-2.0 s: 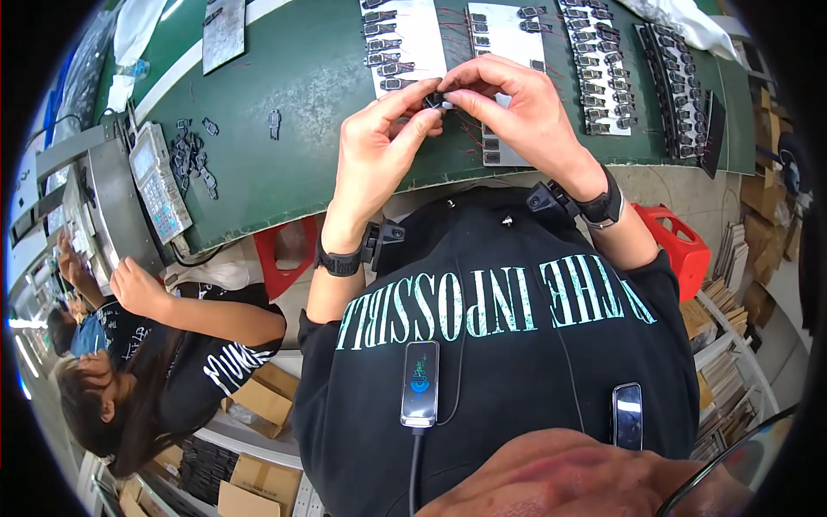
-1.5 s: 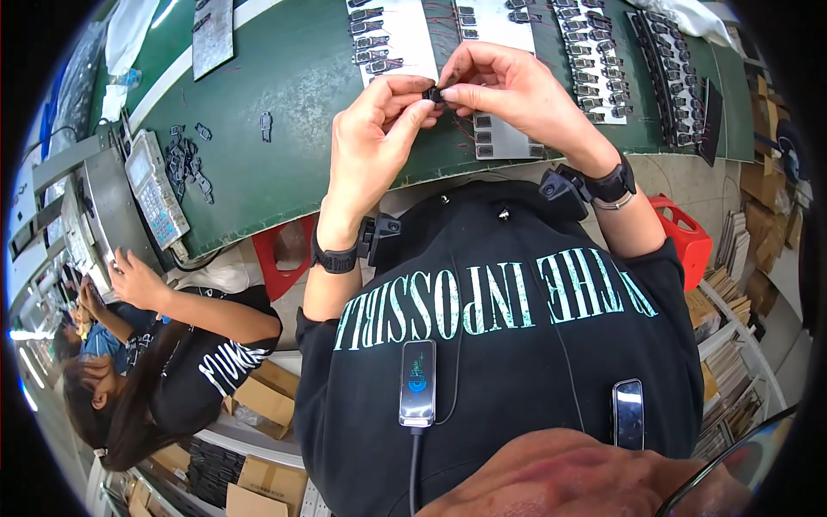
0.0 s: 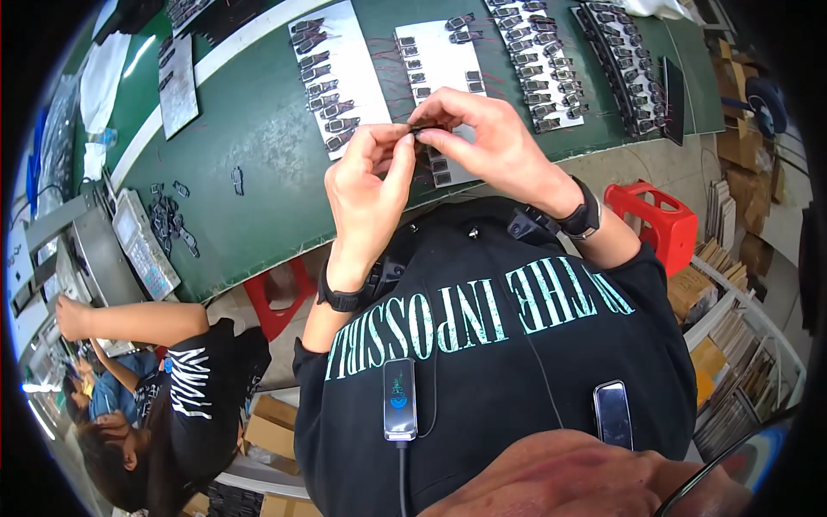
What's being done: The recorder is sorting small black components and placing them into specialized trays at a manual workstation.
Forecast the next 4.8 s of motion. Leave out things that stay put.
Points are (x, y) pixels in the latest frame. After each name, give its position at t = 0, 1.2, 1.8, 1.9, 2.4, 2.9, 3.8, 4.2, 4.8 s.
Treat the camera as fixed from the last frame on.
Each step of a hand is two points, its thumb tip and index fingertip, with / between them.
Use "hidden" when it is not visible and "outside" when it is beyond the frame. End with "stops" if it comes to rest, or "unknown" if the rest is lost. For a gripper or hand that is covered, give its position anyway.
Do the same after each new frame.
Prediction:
black housing with wired speaker: (416, 131) (461, 47) (472, 57) stops
black plastic housing: (238, 180) (238, 180) (233, 179) (238, 168) (394, 98) (409, 108) (464, 88) (457, 65) (484, 77)
small wired speaker: hidden hidden (466, 83) (471, 81) (405, 116) (412, 109) (464, 88) (457, 65) (482, 77)
pile of black plastic housings: (168, 220) (168, 220) (168, 220) (168, 220) (168, 220) (168, 220) (168, 220) (168, 220) (188, 200)
left hand: (405, 136)/(404, 126) (407, 142)/(406, 119) (240, 182)/(229, 179) (242, 172)/(231, 170) (385, 106)/(381, 82) (400, 115)/(402, 96) (408, 125)/(398, 100) (404, 158)/(405, 139) (189, 192)/(165, 177)
right hand: (427, 135)/(416, 117) (479, 45)/(481, 34) (480, 75)/(480, 65) (484, 79)/(485, 68) (424, 124)/(415, 109) (432, 107)/(426, 95) (471, 94)/(467, 82) (479, 68)/(478, 57) (510, 92)/(509, 82)

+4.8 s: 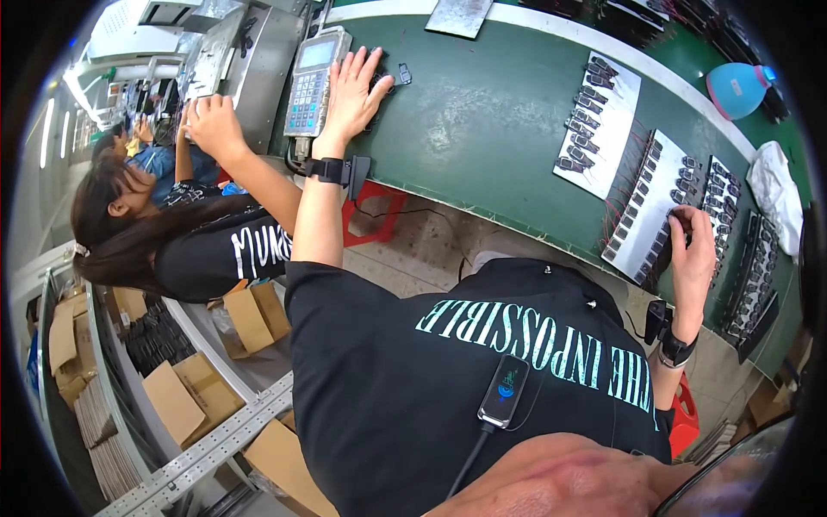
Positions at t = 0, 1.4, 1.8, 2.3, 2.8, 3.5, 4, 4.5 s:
pile of black plastic housings: (384, 80) (490, 132) stops
black plastic housing: hidden hidden (521, 85) (630, 211) (625, 205) (619, 211) (623, 226) (669, 203)
small wired speaker: (673, 217) (688, 233) (677, 231) (637, 216) (628, 207) (621, 213) (625, 227) (670, 203)
left hand: (386, 75)/(373, 47) (451, 83)/(451, 73) (509, 95)/(519, 86) (623, 217)/(631, 197) (612, 214)/(621, 192) (607, 215)/(613, 196) (611, 230)/(617, 214) (610, 233)/(620, 220)
right hand: (677, 218)/(681, 210) (687, 240)/(691, 228) (679, 242)/(682, 229) (642, 223)/(639, 210) (636, 216)/(636, 203) (627, 218)/(624, 206) (626, 237)/(629, 225) (674, 214)/(679, 205)

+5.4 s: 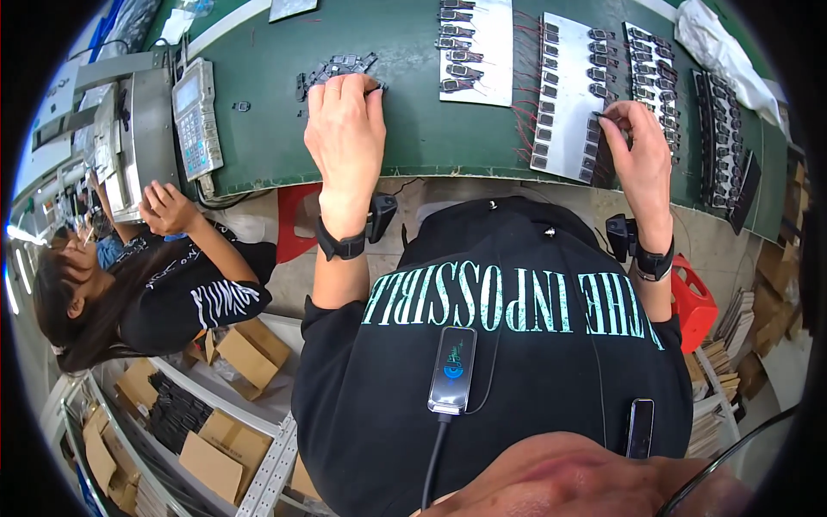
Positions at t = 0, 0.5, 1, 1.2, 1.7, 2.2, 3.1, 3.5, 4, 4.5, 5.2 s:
black plastic housing: (379, 88) (431, 124) (435, 119) (486, 106) (511, 116) (522, 124) (531, 108) (526, 110) (529, 116) (540, 139) (597, 112)
small wired speaker: (597, 116) (598, 106) (548, 129) (502, 119) (514, 117) (524, 124) (533, 109) (528, 111) (530, 117) (540, 140) (595, 111)
left hand: (379, 97)/(373, 87) (428, 134)/(419, 112) (428, 130)/(423, 110) (474, 126)/(469, 99) (499, 126)/(502, 100) (509, 130)/(512, 108) (518, 118)/(520, 96) (514, 116)/(519, 96) (516, 121)/(522, 100) (527, 140)/(529, 128) (534, 126)/(533, 100)
right hand: (608, 122)/(612, 110) (603, 120)/(601, 102) (562, 137)/(555, 119) (516, 129)/(509, 114) (527, 117)/(522, 109) (533, 125)/(530, 119) (552, 115)/(552, 104) (541, 121)/(540, 113) (540, 123)/(541, 115) (550, 149)/(552, 129) (607, 117)/(610, 105)

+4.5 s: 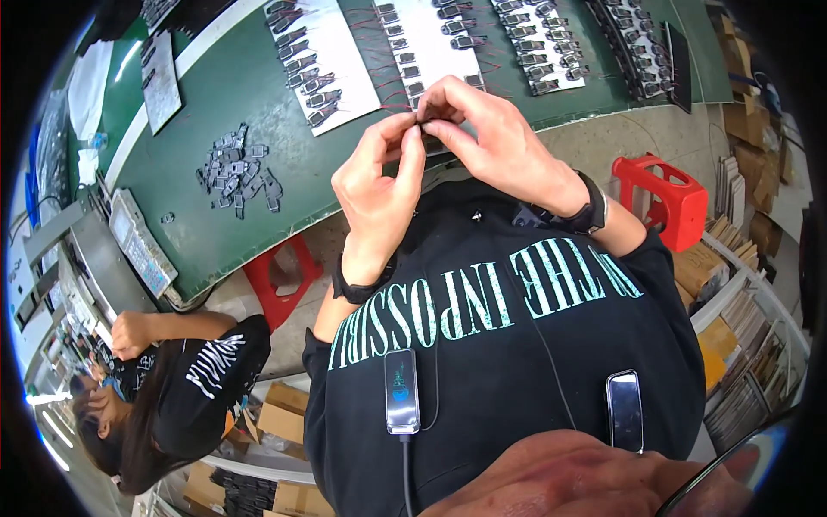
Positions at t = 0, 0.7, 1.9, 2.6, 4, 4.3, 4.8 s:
black plastic housing: (420, 123) (471, 63) hidden (470, 57) stops
small wired speaker: (421, 123) (470, 63) hidden (468, 57) stops
black plastic housing: hidden hidden hidden (278, 190) (425, 155) (397, 115) (388, 119)
small wired speaker: hidden hidden hidden (495, 75) (427, 148) (405, 112) (392, 118)
left hand: (411, 129)/(408, 116) (407, 114)/(393, 89) (321, 180)/(313, 167) (283, 202)/(269, 198) (399, 169)/(406, 153) (396, 140)/(382, 111) (387, 139)/(370, 109)
right hand: (436, 127)/(429, 106) (487, 62)/(485, 49) (494, 62)/(493, 50) (498, 76)/(493, 62) (435, 143)/(414, 148) (418, 113)/(401, 110) (405, 121)/(395, 110)

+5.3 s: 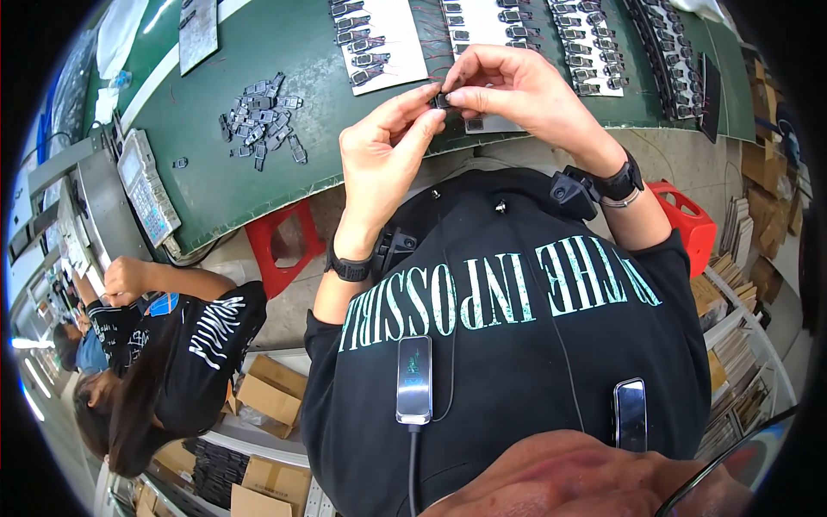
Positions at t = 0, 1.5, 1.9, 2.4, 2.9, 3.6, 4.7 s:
black plastic housing: (441, 101) hidden (524, 61) stops
small wired speaker: (443, 101) hidden (521, 61) stops
black plastic housing: (297, 150) (297, 150) (292, 151) (357, 109) (420, 93) (435, 100) (447, 102)
small wired speaker: hidden hidden (513, 87) (485, 92) (423, 89) (438, 100) (448, 102)
left hand: (438, 118)/(432, 88) (388, 138)/(383, 123) (303, 158)/(286, 159) (357, 126)/(342, 110) (416, 104)/(412, 82) (424, 108)/(428, 89) (434, 103)/(441, 89)
right hand: (458, 100)/(449, 92) (529, 89)/(523, 76) (532, 87)/(532, 74) (506, 95)/(503, 81) (451, 93)/(443, 79) (455, 96)/(447, 90) (471, 105)/(457, 91)

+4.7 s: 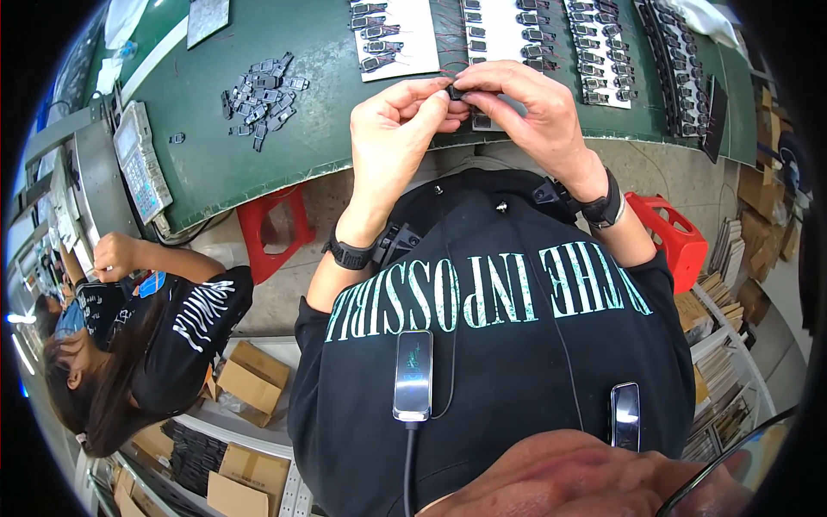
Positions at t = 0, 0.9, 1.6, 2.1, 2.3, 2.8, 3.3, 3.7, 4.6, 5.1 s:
black plastic housing: (455, 92) (534, 106) (537, 86) (539, 71) stops
small wired speaker: (456, 92) (536, 106) (536, 86) (536, 71) stops
black plastic housing: hidden hidden hidden hidden hidden (440, 117) (450, 99) (450, 102) stops
small wired speaker: hidden hidden hidden (542, 98) (537, 102) (486, 107) (467, 97) (455, 103) stops
left hand: (441, 93)/(449, 81) (478, 111)/(472, 86) (400, 118)/(402, 101) (295, 89)/(300, 74) (297, 84)/(305, 68) (442, 125)/(443, 107) (445, 113)/(451, 86) (448, 115)/(453, 83) (444, 115)/(442, 65) (444, 116)/(444, 68)
right hand: (478, 99)/(465, 84) (536, 113)/(533, 88) (554, 104)/(553, 91) (557, 105)/(556, 90) (552, 106)/(554, 93) (505, 109)/(494, 92) (481, 102)/(473, 88) (474, 107)/(469, 94) (472, 110)/(459, 98) (474, 109)/(459, 98)

